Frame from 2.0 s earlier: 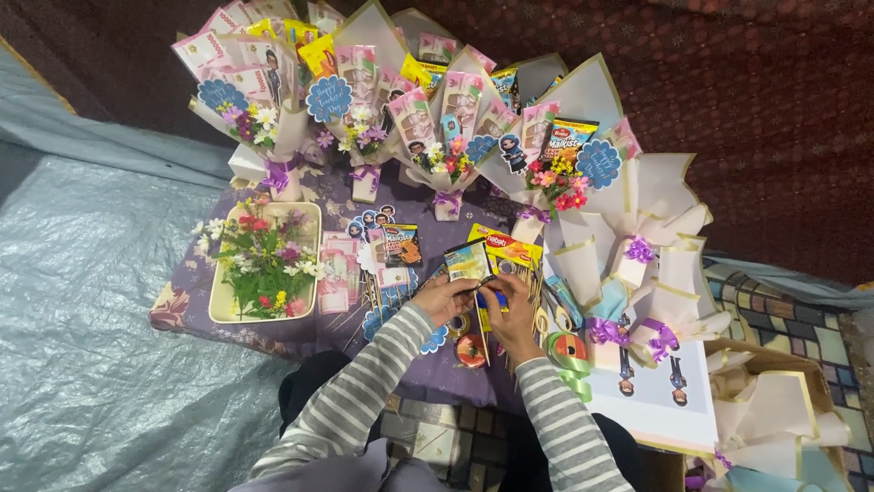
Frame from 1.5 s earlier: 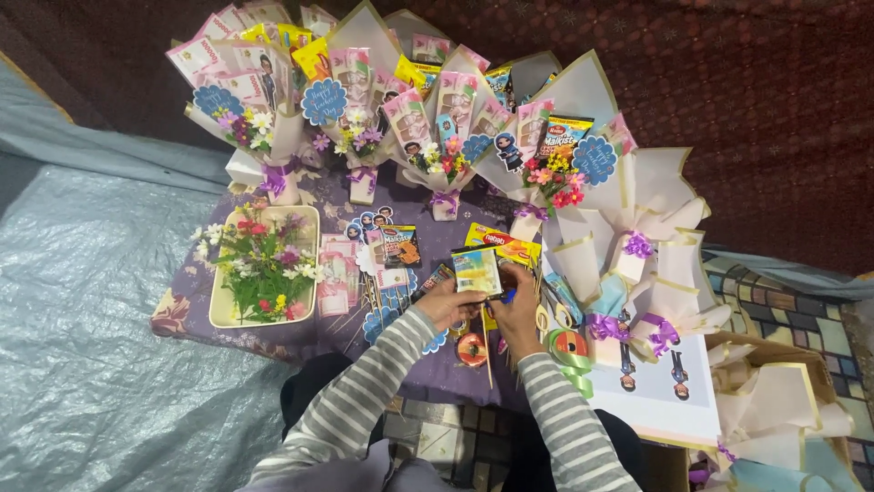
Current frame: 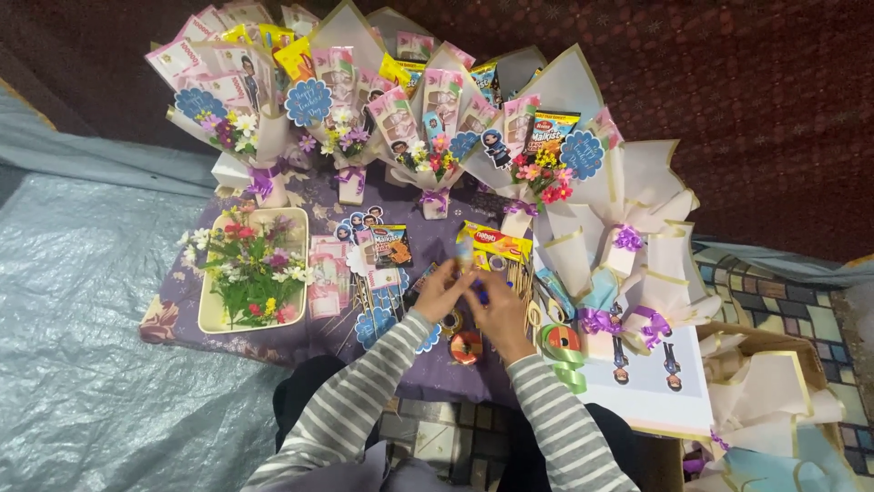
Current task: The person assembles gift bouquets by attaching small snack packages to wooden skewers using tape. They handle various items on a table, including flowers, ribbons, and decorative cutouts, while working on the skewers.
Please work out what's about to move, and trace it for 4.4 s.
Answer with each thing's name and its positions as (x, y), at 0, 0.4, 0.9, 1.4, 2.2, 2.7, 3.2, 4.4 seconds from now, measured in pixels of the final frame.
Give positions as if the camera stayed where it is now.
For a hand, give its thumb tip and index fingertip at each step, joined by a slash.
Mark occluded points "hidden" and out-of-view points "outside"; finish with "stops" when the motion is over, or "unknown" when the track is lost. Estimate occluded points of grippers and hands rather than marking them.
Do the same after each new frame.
Malkist snack packet on a skewer: (464, 256) (455, 251) (449, 244) (463, 236) (450, 245) (454, 252) (483, 255) (447, 239)
left hand: (474, 275)/(472, 266) (456, 263)/(461, 261) (449, 243)/(427, 250) (441, 245)/(441, 243) (448, 250)/(441, 234) (457, 262)/(448, 243) (422, 246)/(410, 238) (412, 235)/(394, 240)
right hand: (464, 288)/(474, 277) (465, 294)/(472, 292) (467, 293)/(457, 289) (479, 281)/(471, 279) (470, 287)/(462, 285) (465, 288)/(463, 288) (497, 273)/(496, 269) (446, 264)/(450, 254)

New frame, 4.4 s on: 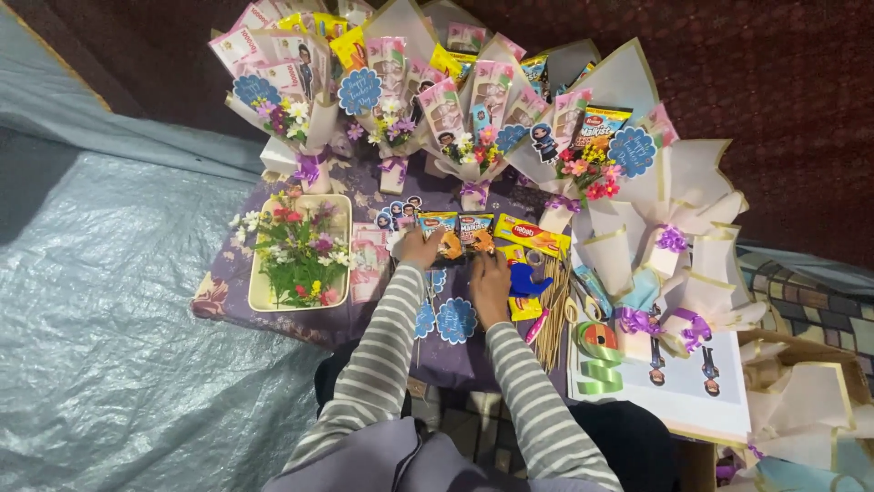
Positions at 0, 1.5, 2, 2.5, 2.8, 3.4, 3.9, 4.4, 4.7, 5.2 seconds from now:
Malkist snack packet on a skewer: (440, 235) (438, 222) (434, 224) (441, 222) (442, 220) (442, 222) (486, 228) (500, 227) stops
Malkist snack packet: hidden (556, 249) (558, 247) (551, 248) (545, 249) (546, 248) (562, 238) (482, 255) (488, 255) (490, 257)
wooden skewer: hidden hidden hidden hidden hidden hidden hidden hidden (561, 287) (576, 260)
left hand: (444, 228)/(425, 233) (432, 243)/(409, 220) (429, 241)/(407, 231) (434, 237)/(411, 223) (427, 241)/(410, 233) (423, 236)/(413, 236) (458, 245)/(451, 242) (484, 254)/(491, 254) (517, 247)/(487, 250) (516, 236)/(476, 253)
right hand: (477, 258)/(481, 248) (567, 265)/(571, 254) (570, 264)/(573, 254) (563, 265)/(565, 256) (558, 266)/(559, 258) (557, 267)/(559, 258) (572, 257)/(576, 253) (557, 266)/(558, 264) (561, 280)/(561, 282) (581, 256)/(578, 255)

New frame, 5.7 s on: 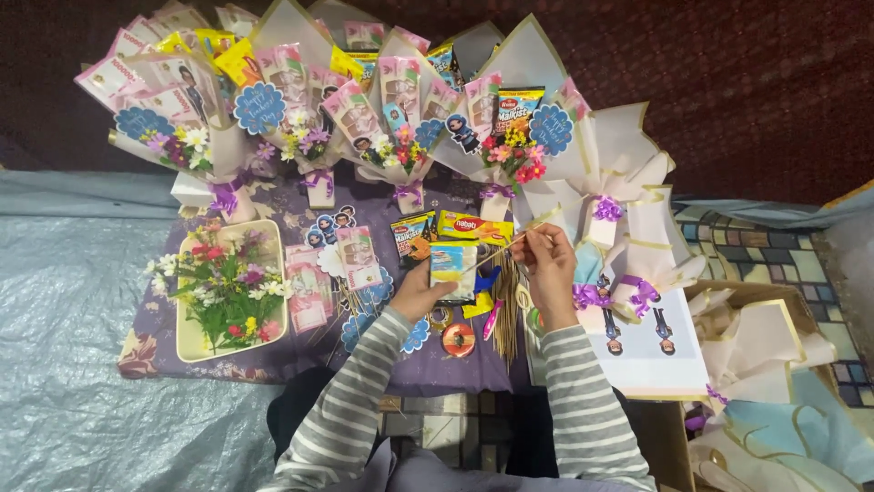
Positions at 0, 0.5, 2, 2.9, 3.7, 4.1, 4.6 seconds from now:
Malkist snack packet: (452, 271) (463, 280) (472, 288) (406, 239) (376, 235) (384, 234) (420, 253)
wooden skewer: (511, 243) (512, 246) (509, 248) (428, 293) (416, 293) (417, 291) (436, 308)
left hand: (456, 291)/(454, 271) (460, 294)/(463, 282) (468, 304)/(464, 298) (416, 248)/(409, 241) (389, 240)/(378, 240) (401, 241)/(390, 233) (438, 266)/(427, 255)
right hand: (533, 232)/(535, 229) (533, 232)/(538, 226) (509, 236)/(540, 202) (434, 289)/(427, 288) (438, 319)/(427, 318) (435, 317)/(424, 328) (438, 283)/(450, 270)

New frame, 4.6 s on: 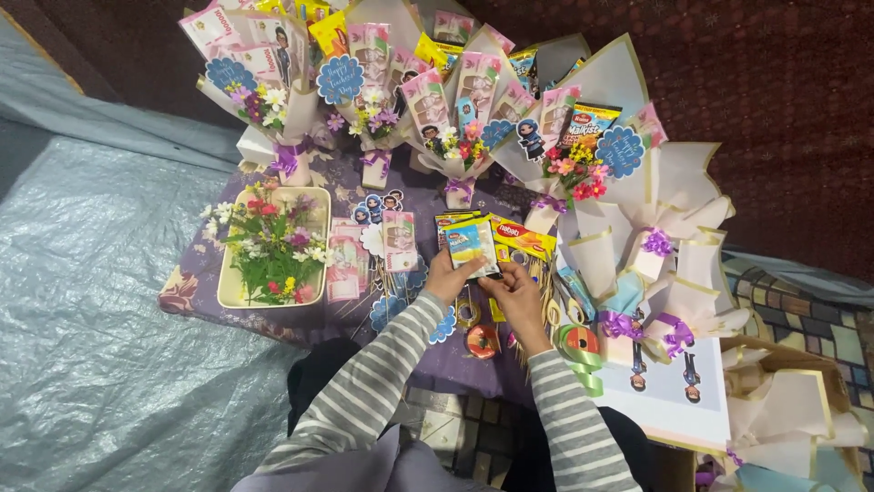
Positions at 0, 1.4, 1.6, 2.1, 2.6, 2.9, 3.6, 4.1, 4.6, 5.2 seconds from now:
Malkist snack packet: (471, 247) (472, 252) (475, 258) (471, 253) (486, 273) (485, 274) (469, 255) (475, 256) (487, 263) (491, 270)
wooden skewer: (477, 303) (462, 323) (469, 326) (471, 307) (445, 315) (444, 316) hidden hidden (465, 332) (463, 337)
blue tape dispenser: hidden (501, 275) (504, 275) (515, 262) (518, 273) (518, 273) (518, 273) (518, 273) (518, 273) hidden
left hand: (487, 263)/(477, 250) (479, 247)/(462, 249) (488, 253)/(461, 257) (486, 247)/(459, 241) (482, 287)/(479, 279) (483, 287)/(481, 279) (469, 266)/(466, 256) (480, 259)/(475, 261) (489, 272)/(484, 274) (496, 283)/(486, 279)
right hand: (484, 279)/(496, 269) (508, 295)/(511, 269) (508, 295)/(505, 273) (513, 272)/(524, 247) (522, 277)/(518, 289) (529, 277)/(524, 285) (536, 273)/(537, 279) (520, 268)/(545, 256) (518, 266)/(517, 262) (505, 274)/(503, 276)

